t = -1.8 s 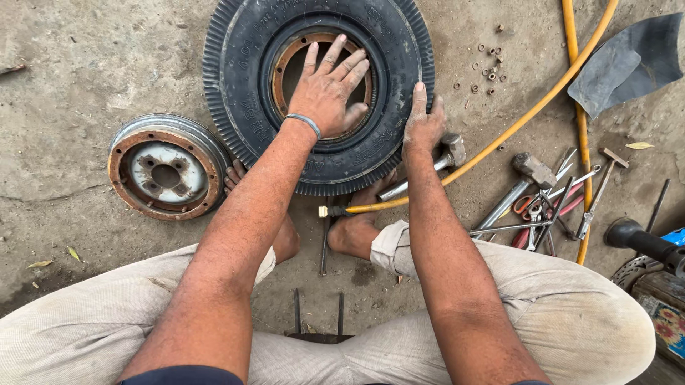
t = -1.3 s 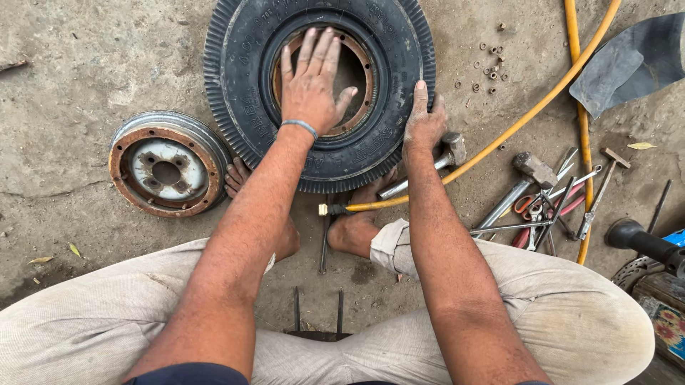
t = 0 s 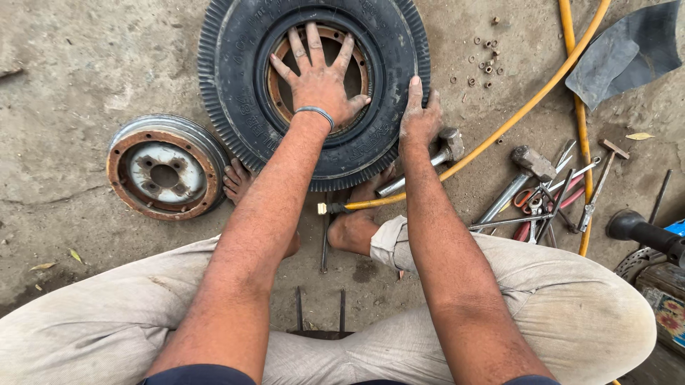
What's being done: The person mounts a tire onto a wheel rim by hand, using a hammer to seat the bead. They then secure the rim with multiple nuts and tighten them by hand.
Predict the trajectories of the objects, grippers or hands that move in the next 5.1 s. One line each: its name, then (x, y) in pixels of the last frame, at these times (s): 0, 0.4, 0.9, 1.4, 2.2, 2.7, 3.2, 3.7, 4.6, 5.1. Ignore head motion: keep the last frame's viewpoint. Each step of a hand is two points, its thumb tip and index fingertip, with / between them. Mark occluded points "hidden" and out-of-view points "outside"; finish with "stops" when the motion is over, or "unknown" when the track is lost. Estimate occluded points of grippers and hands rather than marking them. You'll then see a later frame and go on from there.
left hand: (363, 100)/(349, 38) (366, 95)/(350, 38) (362, 102)/(368, 62) (362, 104)/(369, 60) (353, 112)/(372, 78) (347, 120)/(374, 81) (332, 110)/(372, 79) (337, 119)/(371, 95) (347, 122)/(336, 122) (350, 122)/(336, 124)

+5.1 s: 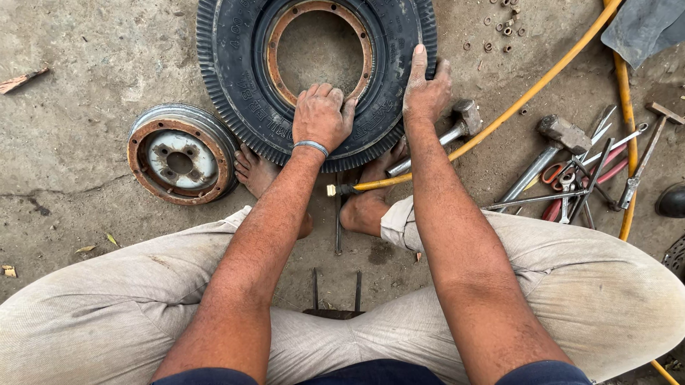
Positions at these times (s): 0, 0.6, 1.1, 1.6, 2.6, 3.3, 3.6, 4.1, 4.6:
black tire with rim ring: (318, 53) (317, 54) (319, 55) (320, 54) (339, 44) (319, 57) (326, 49) (350, 40) (391, 69)
rusty wheel rim half with hub: (182, 155) (182, 155) (182, 155) (182, 155) (182, 155) (184, 162) (186, 155) (165, 127) (244, 64)
left hand: (354, 101)/(340, 104) (369, 81)/(362, 76) (367, 80)/(362, 74) (375, 54)/(362, 60) (324, 89)/(323, 80) (194, 131)/(186, 133) (207, 120)/(198, 130) (192, 72)/(179, 85) (307, 34)/(308, 17)
right hand: (420, 48)/(438, 59) (421, 46)/(434, 59) (422, 46)/(442, 58) (422, 47)/(440, 60) (428, 37)/(457, 48) (316, 107)/(330, 87) (306, 105)/(324, 97) (308, 63)/(332, 59) (417, 62)/(410, 80)

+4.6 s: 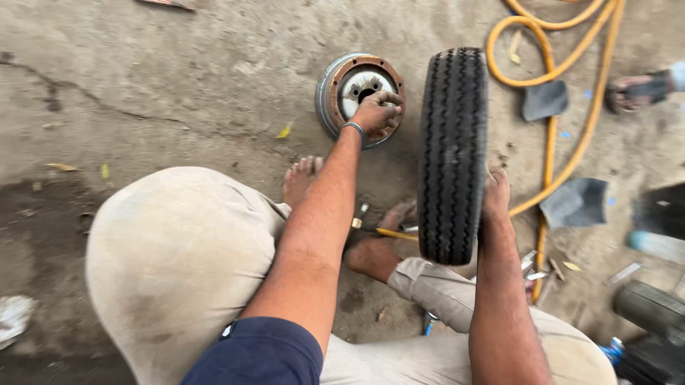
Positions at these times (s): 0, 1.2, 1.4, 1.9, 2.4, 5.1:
black tire with rim ring: (454, 156) (397, 189) (394, 182) (380, 154) (385, 135) (390, 116)
rusty wheel rim half with hub: (361, 99) hidden hidden (374, 119) stops
left hand: (404, 107)/(407, 99) (453, 81)/(436, 91) unknown
right hand: (477, 160)/(461, 169) (434, 164)/(419, 173) (490, 156)/(470, 162) (430, 166)/(483, 136) (520, 128)/(498, 122) (440, 137)/(455, 166)

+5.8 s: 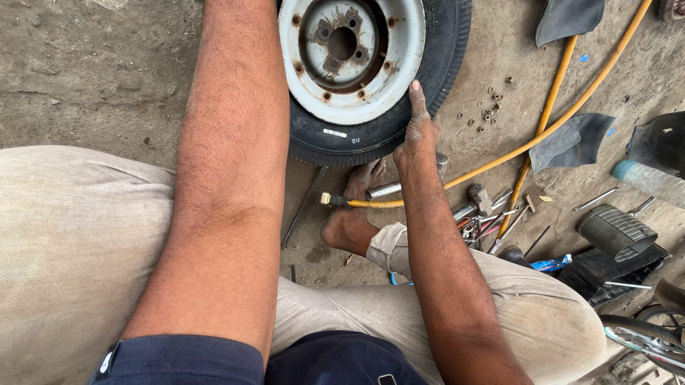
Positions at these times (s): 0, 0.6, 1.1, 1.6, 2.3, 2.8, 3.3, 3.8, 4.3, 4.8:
black tire with rim ring: (351, 48) (353, 50) (346, 47) (335, 35) (333, 30) (324, 24) (324, 16) (324, 22) (320, 21) (317, 22)
rusty wheel rim half with hub: (341, 44) (341, 44) (341, 44) (341, 44) (341, 44) (341, 44) (322, 21) stops
right hand: (412, 87)/(425, 107) (412, 90)/(423, 110) (408, 88)/(424, 115) (400, 82)/(420, 113) (391, 81)/(415, 113) (393, 83)/(418, 104) unknown

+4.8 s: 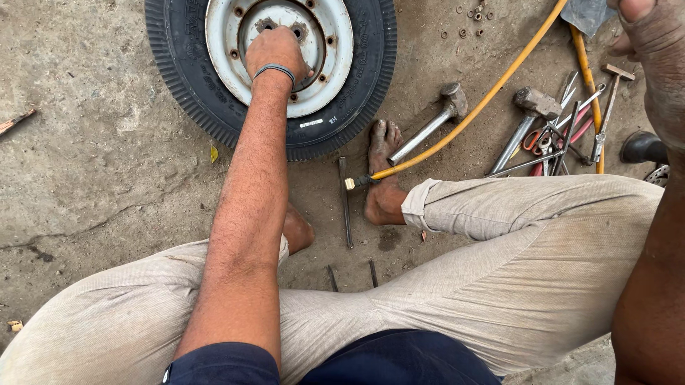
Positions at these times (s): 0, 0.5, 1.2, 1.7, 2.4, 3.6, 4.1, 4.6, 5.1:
small rusty nut: hidden hidden hidden hidden (486, 29) (421, 1) (305, 79) (307, 84) (306, 84)
left hand: (308, 70)/(286, 52) (310, 70)/(290, 53) (307, 70)/(292, 54) (315, 80)/(291, 60) (297, 75)/(294, 68) (331, 42)/(304, 66) (331, 15)/(319, 30) (331, 19)/(324, 34) (331, 25)/(317, 46)
right hand: (644, 31)/(618, 26) (639, 30)/(618, 27) (593, 29)/(591, 29) (532, 66)/(544, 53) (470, 44)/(489, 27) (406, 13)/(410, 16) (304, 90)/(305, 80) (308, 87)/(303, 78) (304, 93)/(302, 84)

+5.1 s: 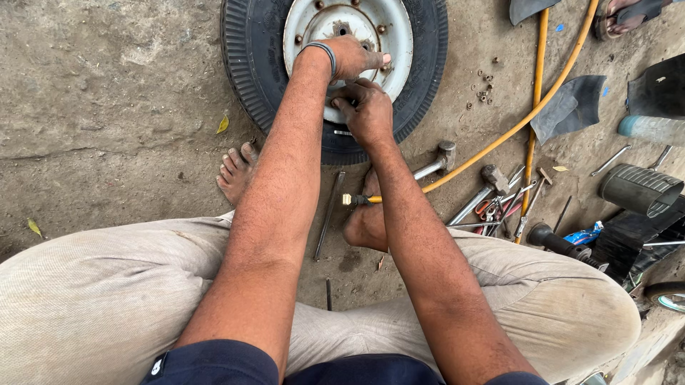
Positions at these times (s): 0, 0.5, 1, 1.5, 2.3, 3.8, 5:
small rusty nut: (342, 97) (344, 97) (341, 96) (341, 96) (343, 95) hidden (330, 103)
left hand: (393, 59)/(363, 69) (395, 62)/(363, 64) (396, 60)/(364, 66) (395, 60)/(362, 68) (394, 62)/(362, 69) (380, 71)/(348, 78) (383, 61)/(342, 72)
right hand: (337, 104)/(338, 95) (337, 103)/(342, 98) (334, 103)/(341, 102) (334, 99)/(342, 100) (332, 96)/(344, 101) (337, 91)/(344, 94) (370, 93)/(370, 88)

